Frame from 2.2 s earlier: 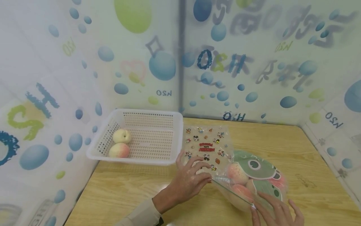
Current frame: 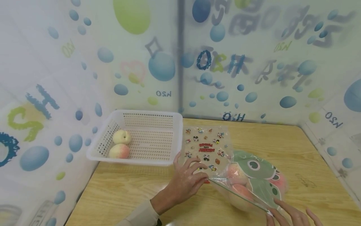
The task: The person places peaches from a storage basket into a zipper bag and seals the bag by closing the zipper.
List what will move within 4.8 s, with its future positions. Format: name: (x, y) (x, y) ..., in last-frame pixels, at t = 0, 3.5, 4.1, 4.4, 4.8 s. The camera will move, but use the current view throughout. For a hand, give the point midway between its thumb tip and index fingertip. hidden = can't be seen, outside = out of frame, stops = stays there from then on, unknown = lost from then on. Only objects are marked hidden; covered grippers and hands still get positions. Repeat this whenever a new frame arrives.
zipper bag with green cartoon print, filled with peaches: (252, 182) (246, 190) (249, 189) (254, 188) (263, 175)
left hand: (205, 180) (187, 183) stops
right hand: (266, 210) (222, 201) (225, 199) (235, 199) (248, 186)

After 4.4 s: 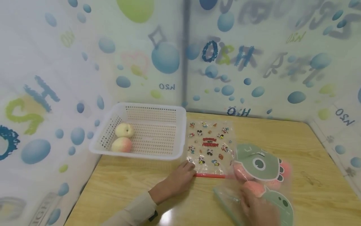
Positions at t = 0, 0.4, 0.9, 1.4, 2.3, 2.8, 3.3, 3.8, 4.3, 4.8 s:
zipper bag with green cartoon print, filled with peaches: (259, 187) (269, 174) (278, 157) (279, 150) stops
clear Mickey print bag with red zipper: (210, 148) (210, 148) (213, 151) (213, 151) (212, 152) (216, 156) (216, 156) (216, 154) (224, 145) (220, 153)
left hand: (189, 177) (188, 177) (187, 176) (186, 174) (191, 168) (192, 164) (195, 165) (191, 161) (197, 163) (191, 159)
right hand: (238, 197) (252, 183) (262, 170) (263, 158) (223, 180) (232, 177) (225, 178) (233, 178) (240, 170) (237, 174)

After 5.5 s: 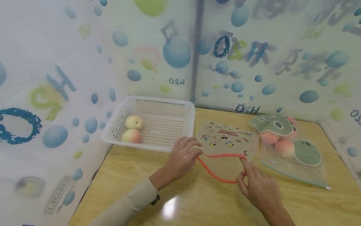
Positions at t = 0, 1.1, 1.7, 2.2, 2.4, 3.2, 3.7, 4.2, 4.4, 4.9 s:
clear Mickey print bag with red zipper: (226, 147) (225, 152) (224, 151) (224, 152) (224, 153) (224, 154) (223, 154) (224, 154) (224, 153) (224, 144)
left hand: (198, 153) (178, 140) (161, 126) (154, 128) (153, 128) (138, 132) (133, 136) stops
right hand: (240, 166) (237, 168) (239, 171) (238, 172) (238, 172) (238, 176) (238, 177) (238, 176) (238, 173) (241, 162)

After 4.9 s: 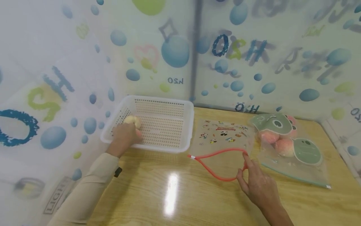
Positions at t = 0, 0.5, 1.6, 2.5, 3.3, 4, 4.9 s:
pink and yellow peach: (134, 134) (135, 135) (144, 135) (155, 134) (166, 133) (181, 142) (200, 159)
left hand: (132, 137) (134, 134) (143, 136) (153, 132) (165, 134) (179, 143) (194, 163)
right hand: (240, 162) (241, 161) (240, 165) (242, 157) (239, 155) (237, 157) (236, 160)

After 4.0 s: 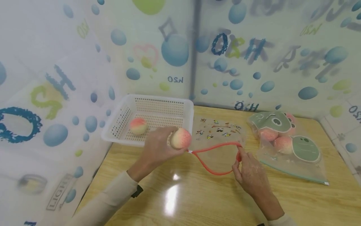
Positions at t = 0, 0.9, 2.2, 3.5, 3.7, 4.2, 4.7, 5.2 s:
pink and yellow peach: (180, 139) (199, 156) (210, 160) (214, 130) stops
left hand: (179, 141) (194, 160) (203, 170) (195, 164) (194, 162) (184, 153) (174, 147) (162, 136)
right hand: (236, 154) (235, 157) (231, 160) (233, 157) (233, 158) (233, 161) stops

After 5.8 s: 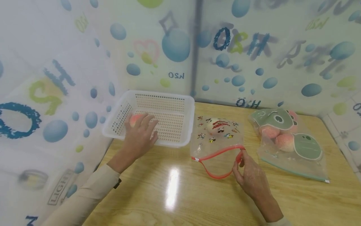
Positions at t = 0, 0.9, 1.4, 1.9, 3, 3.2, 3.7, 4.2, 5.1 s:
pink and yellow peach: (138, 122) hidden hidden (139, 123) (140, 123) (141, 125) (147, 128) (152, 127) (167, 127)
left hand: (153, 126) (144, 122) (142, 120) (141, 120) (140, 124) (141, 125) (148, 128) (152, 126) (167, 127)

